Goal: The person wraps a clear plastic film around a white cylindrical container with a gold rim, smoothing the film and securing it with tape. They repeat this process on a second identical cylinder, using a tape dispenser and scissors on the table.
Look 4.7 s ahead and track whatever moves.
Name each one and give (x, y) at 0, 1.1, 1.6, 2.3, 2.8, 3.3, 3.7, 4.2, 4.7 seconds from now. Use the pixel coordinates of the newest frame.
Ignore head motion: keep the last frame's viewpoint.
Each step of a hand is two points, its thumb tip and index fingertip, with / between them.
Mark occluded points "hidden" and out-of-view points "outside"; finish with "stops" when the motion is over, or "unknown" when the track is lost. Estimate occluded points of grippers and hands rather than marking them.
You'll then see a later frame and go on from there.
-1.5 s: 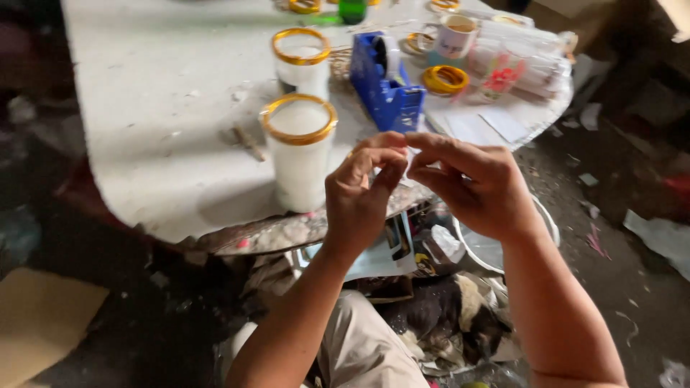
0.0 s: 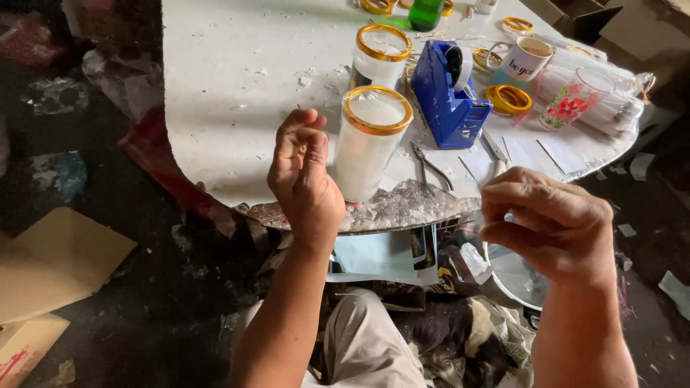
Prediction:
white gold-rimmed candle container with picture label: (369, 143) (369, 143) (366, 139) (360, 145) (358, 145) (354, 142) (345, 139) (316, 112) (313, 103)
left hand: (312, 135)/(315, 137) (397, 158)/(330, 91) (392, 157)/(342, 76) (380, 164)/(346, 77) (371, 167)/(356, 79) (343, 154)/(319, 93) (356, 179)/(328, 112) (328, 140)/(290, 104) (318, 145)/(295, 115)
right hand: (479, 233)/(489, 193) (439, 220)/(447, 181) (433, 138)/(444, 140) (404, 156)/(406, 143) (396, 127)/(412, 113) (388, 144)/(392, 118) (370, 176)/(370, 162) (406, 164)/(412, 143) (563, 110)/(610, 104)

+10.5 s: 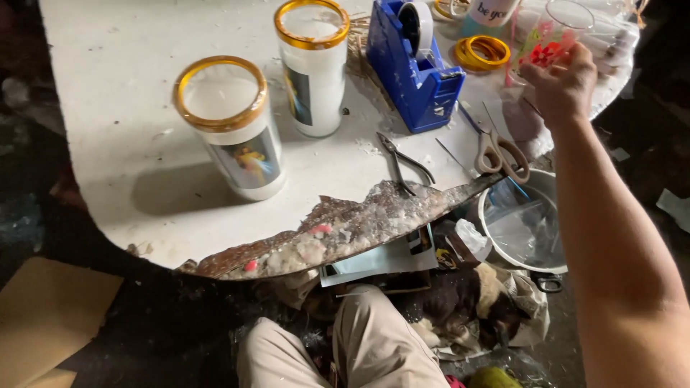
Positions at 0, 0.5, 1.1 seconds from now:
right hand: (522, 64)/(553, 52) (481, 266)/(513, 242) (416, 327)/(420, 300)

